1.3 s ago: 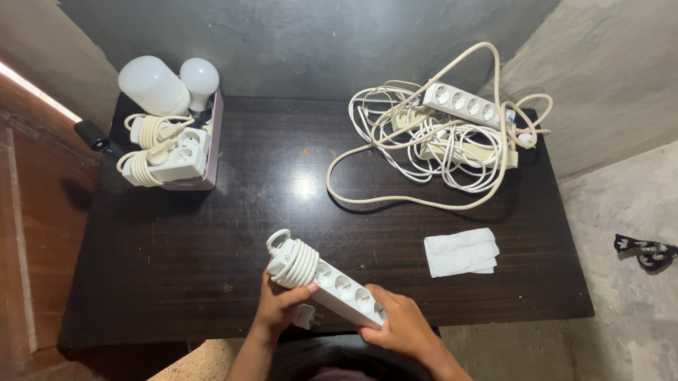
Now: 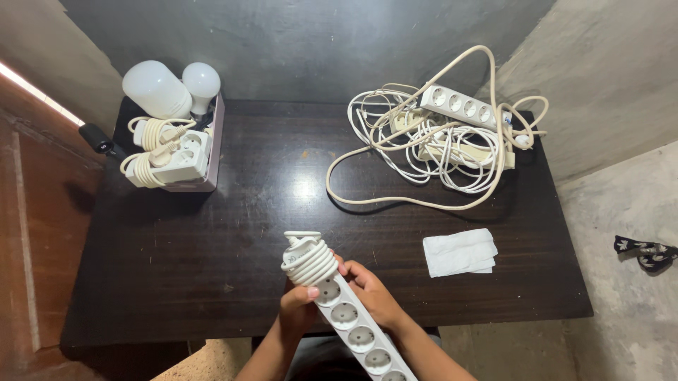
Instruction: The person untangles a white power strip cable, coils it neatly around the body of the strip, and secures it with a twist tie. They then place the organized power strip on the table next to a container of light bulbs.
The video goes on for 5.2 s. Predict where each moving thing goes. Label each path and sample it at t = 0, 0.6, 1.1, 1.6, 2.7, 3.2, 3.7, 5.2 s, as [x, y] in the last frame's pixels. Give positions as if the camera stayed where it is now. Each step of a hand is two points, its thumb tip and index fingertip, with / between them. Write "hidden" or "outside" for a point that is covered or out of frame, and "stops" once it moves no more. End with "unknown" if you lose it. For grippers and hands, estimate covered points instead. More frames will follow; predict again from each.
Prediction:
white six-outlet power strip with coiled cord: [343, 312] [334, 294] [339, 301] [336, 287] [332, 283] [329, 284] [328, 283] [296, 244]
left hand: [313, 292]/[329, 254] [290, 266]/[312, 238] [310, 265]/[325, 240] [323, 278]/[325, 240] [300, 264]/[302, 236] [293, 256]/[305, 229] [299, 245]/[305, 224] [290, 255]/[286, 237]
right hand: [337, 279]/[330, 274] [388, 275]/[387, 268] [380, 298]/[372, 280] [345, 288]/[342, 266] [359, 297]/[372, 248] [354, 321]/[347, 288] [348, 320]/[343, 290] [303, 273]/[302, 246]

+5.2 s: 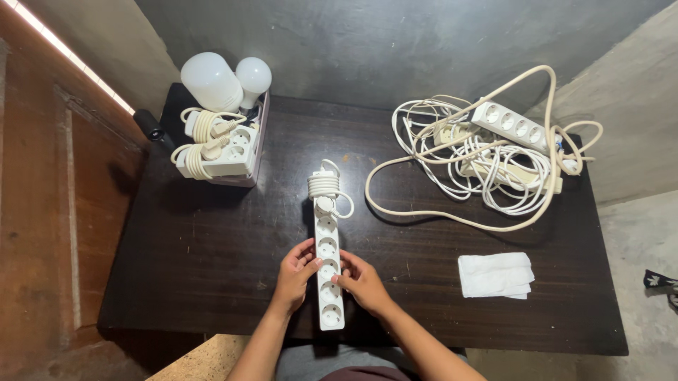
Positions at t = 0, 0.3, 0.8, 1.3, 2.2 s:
white six-outlet power strip with coiled cord: [327, 249] [312, 226] [290, 174] [276, 153] [270, 151]
left hand: [320, 259]/[317, 240] [303, 238]/[300, 222] [293, 241]/[271, 206] [279, 217]/[258, 187] [274, 211]/[252, 184]
right hand: [333, 279]/[333, 251] [317, 253]/[318, 227] [294, 202]/[299, 179] [279, 177]/[284, 156] [274, 176]/[283, 154]

